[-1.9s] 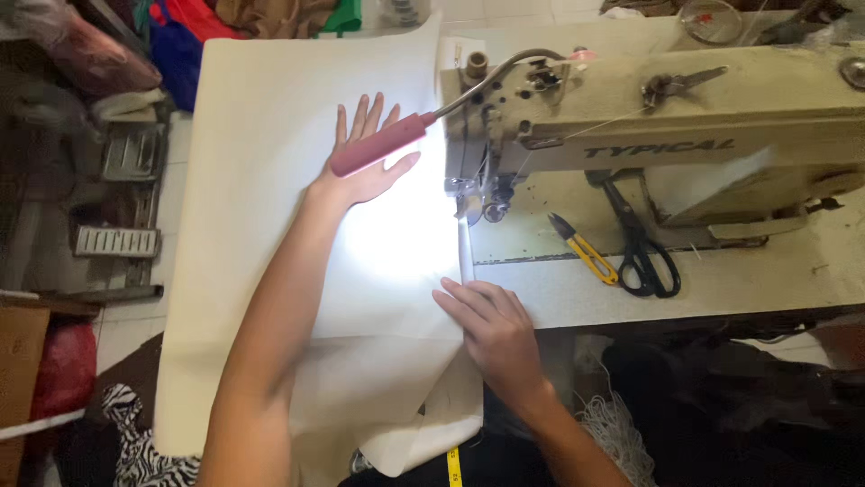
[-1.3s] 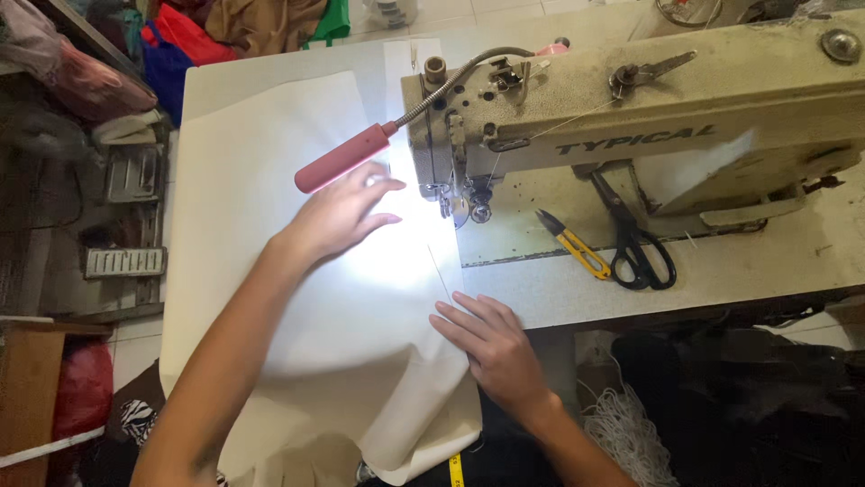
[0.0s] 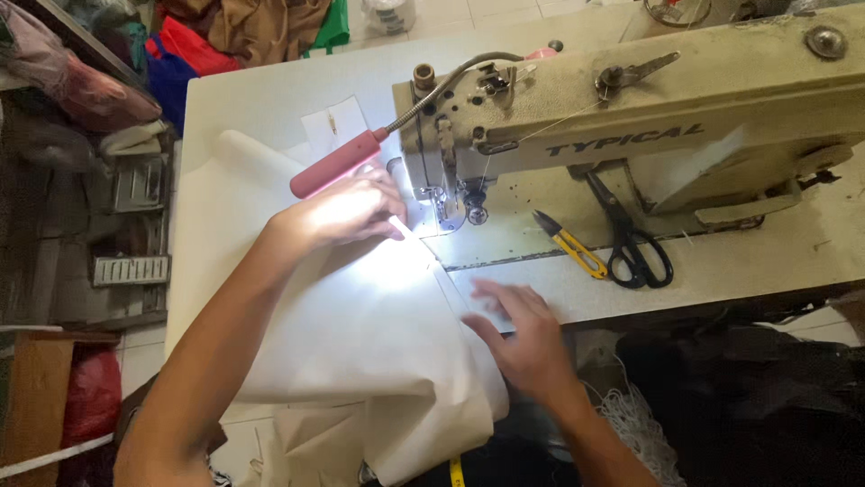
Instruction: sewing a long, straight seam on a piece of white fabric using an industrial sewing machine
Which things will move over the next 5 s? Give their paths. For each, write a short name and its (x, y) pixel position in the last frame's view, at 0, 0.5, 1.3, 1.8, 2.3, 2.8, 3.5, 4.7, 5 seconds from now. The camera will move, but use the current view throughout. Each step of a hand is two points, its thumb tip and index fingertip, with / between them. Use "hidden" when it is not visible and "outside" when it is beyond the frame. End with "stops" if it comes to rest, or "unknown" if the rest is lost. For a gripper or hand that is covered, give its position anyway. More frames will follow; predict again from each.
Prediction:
large white fabric panel: (345, 304) (339, 310) (331, 320) (322, 314) (326, 289) (336, 254) (337, 255) (317, 252) (316, 255)
long white fabric strip: (439, 419) (438, 422) (422, 437) (419, 436) (437, 407) (431, 395) (430, 403) (406, 438) (404, 442)
left hand: (401, 244)/(399, 233) (408, 263)/(401, 253) (398, 255)/(383, 258) (399, 253)/(372, 250) (422, 216)/(415, 200) (420, 163)/(400, 145) (333, 212)/(285, 169) (424, 262)/(432, 224) (423, 260)/(432, 224)
right hand: (466, 320)/(472, 285) (420, 301)/(434, 309) (424, 307)/(435, 291) (450, 311)/(415, 301) (435, 275)/(432, 274) (450, 246)/(445, 243) stops

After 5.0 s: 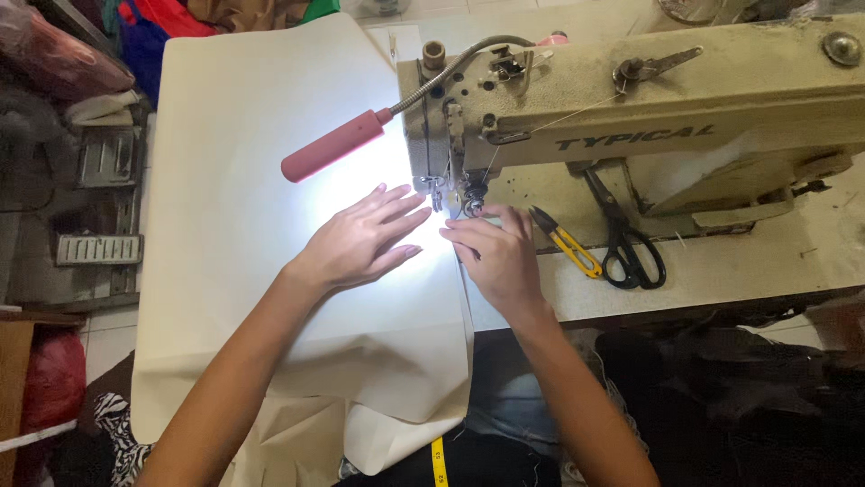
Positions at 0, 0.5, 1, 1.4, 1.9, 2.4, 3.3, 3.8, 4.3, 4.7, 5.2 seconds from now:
large white fabric panel: (304, 241) (298, 239) (299, 228) (298, 230) (292, 234) (294, 239) (299, 287) (302, 288) (298, 287) (291, 277) (302, 266)
long white fabric strip: (392, 440) (387, 439) (389, 437) (389, 437) (389, 437) (434, 425) outside outside outside outside outside
left hand: (419, 251)/(429, 214) (417, 249)/(429, 214) (415, 250)/(428, 211) (414, 249)/(428, 210) (410, 249)/(426, 213) (422, 412)/(444, 376) outside/(443, 472) outside/(449, 482) outside/(442, 456) (444, 475)/(439, 455) (450, 409)/(443, 367)
right hand: (451, 241)/(444, 235) (452, 240)/(445, 234) (666, 228)/(706, 209) (677, 235)/(696, 216) (675, 236)/(705, 213) (450, 391)/(445, 374) outside outside outside (477, 445)/(469, 426) (466, 324)/(447, 320)

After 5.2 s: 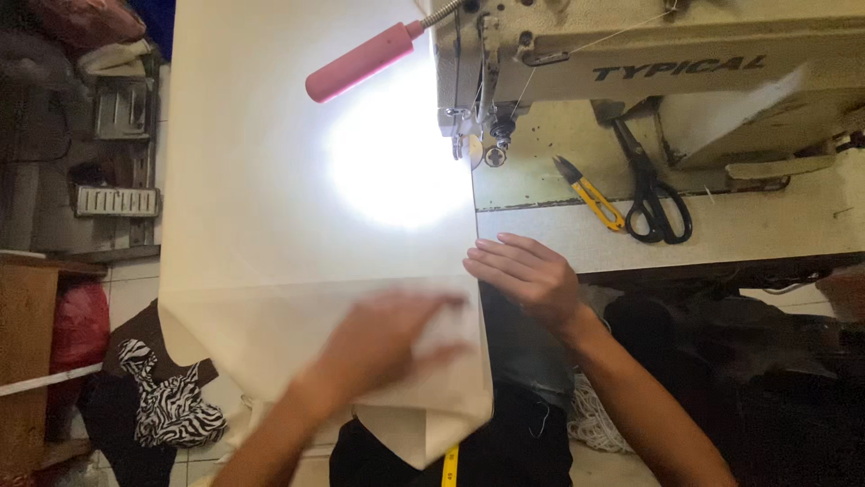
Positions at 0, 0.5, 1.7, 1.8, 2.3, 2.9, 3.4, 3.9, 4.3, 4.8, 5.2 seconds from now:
large white fabric panel: (322, 203) (319, 173) (316, 134) (311, 129) (317, 138) (318, 133) (319, 140) (315, 141) (312, 138) (314, 120) (314, 101)
long white fabric strip: (426, 436) (425, 417) (423, 337) (423, 335) (427, 333) (431, 331) (439, 331) (428, 327) (423, 321) (429, 303) (436, 269)
left hand: (465, 349)/(460, 309) (427, 288)/(451, 226) (422, 212)/(442, 143) (430, 215)/(445, 145) (441, 311)/(460, 281) (427, 305)/(447, 289) (442, 307)/(456, 294) (432, 275)/(456, 215) (428, 269)/(453, 207) (430, 246)/(452, 189) (433, 207)/(447, 151)
right hand: (484, 269)/(466, 265) (478, 272)/(464, 267) (468, 191)/(460, 182) (466, 196)/(457, 186) (467, 294)/(468, 299) (469, 297)/(472, 302) (479, 307)/(481, 307) (474, 313)/(474, 311) (477, 304)/(470, 299) (473, 280)/(466, 278) (471, 238)/(465, 236)

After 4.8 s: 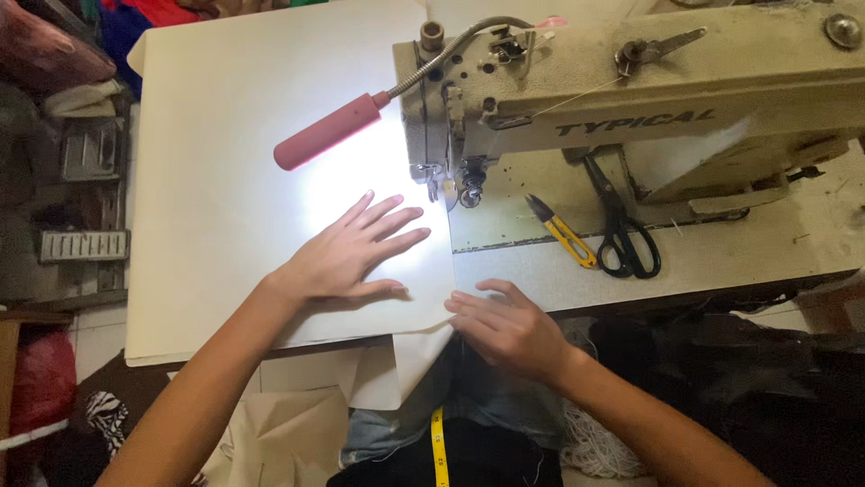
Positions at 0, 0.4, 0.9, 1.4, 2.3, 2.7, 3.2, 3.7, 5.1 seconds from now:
large white fabric panel: (288, 176) (287, 157) (284, 159) (288, 160) (287, 151) (286, 145) (283, 134) (281, 134) (280, 127)
long white fabric strip: (409, 363) (413, 326) (413, 324) (414, 325) (418, 320) (414, 316) (406, 304) stops
left hand: (410, 294)/(429, 235) (411, 255)/(423, 197) (423, 296)/(430, 249) (418, 282)/(419, 276) (416, 319)/(434, 257) (415, 303)/(431, 245) (417, 249)/(419, 217) (412, 231)/(414, 223) (421, 245)/(425, 216)
right hand: (455, 326)/(447, 324) (451, 282)/(444, 282) (443, 298)/(435, 291) (452, 306)/(440, 297) (447, 289)/(442, 280) (448, 274)/(440, 267) (445, 248)/(438, 242) (449, 247)/(441, 244) (446, 246)/(435, 236)

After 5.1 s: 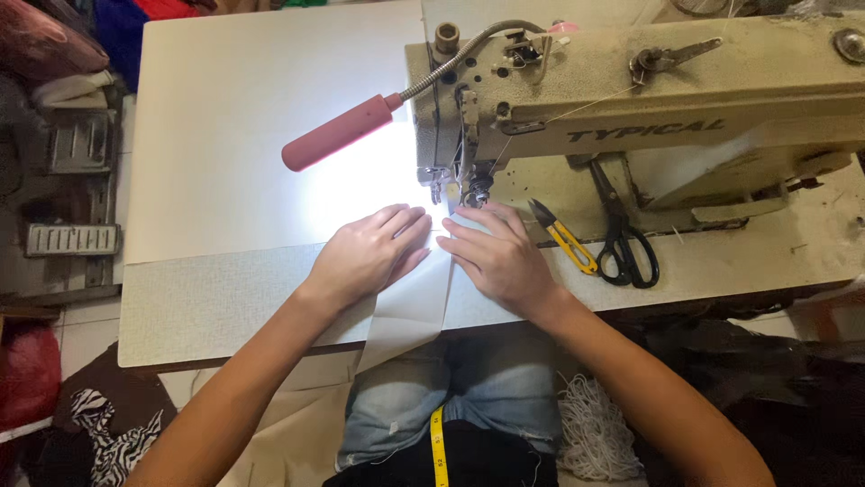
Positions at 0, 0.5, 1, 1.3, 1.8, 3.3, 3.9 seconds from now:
yellow thread snips: (565, 237) (565, 237) (565, 237) (565, 237) (565, 237) (565, 237) (518, 199)
left hand: (422, 251)/(428, 222) (420, 243)/(425, 218) (421, 235)/(424, 212) (420, 231)/(423, 209) (420, 228)/(425, 206) (411, 209)/(419, 200) (421, 196)/(417, 196)
right hand: (448, 252)/(438, 243) (446, 246)/(437, 239) (447, 236)/(439, 230) (449, 231)/(441, 224) (450, 231)/(441, 221) (670, 217)/(697, 210) (506, 205)/(495, 191)

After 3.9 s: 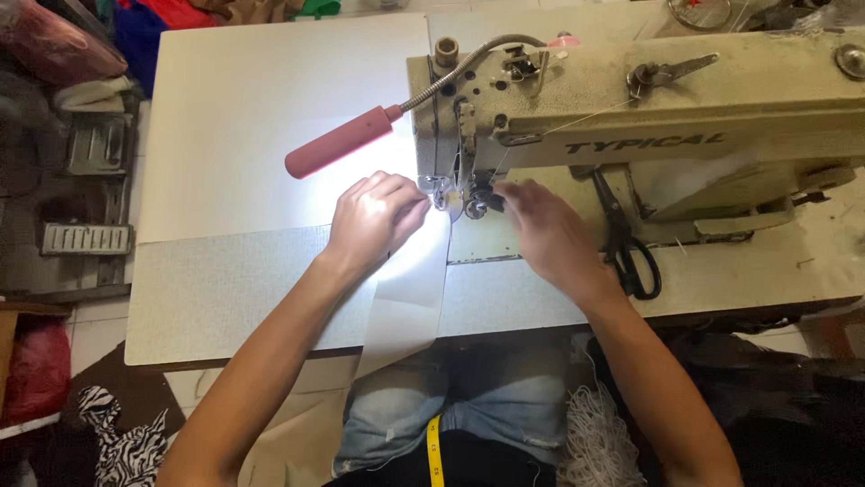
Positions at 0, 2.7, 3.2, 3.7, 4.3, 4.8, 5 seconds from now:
long white fabric strip: (406, 298) (409, 304) (409, 304) (405, 323) (451, 345) (431, 351) (431, 352)
right hand: (509, 213)/(498, 199) (496, 303)/(489, 289) (437, 376)/(446, 347) (418, 373)/(413, 357) (480, 381)/(457, 359) (451, 396)/(442, 369) (448, 400)/(441, 375)

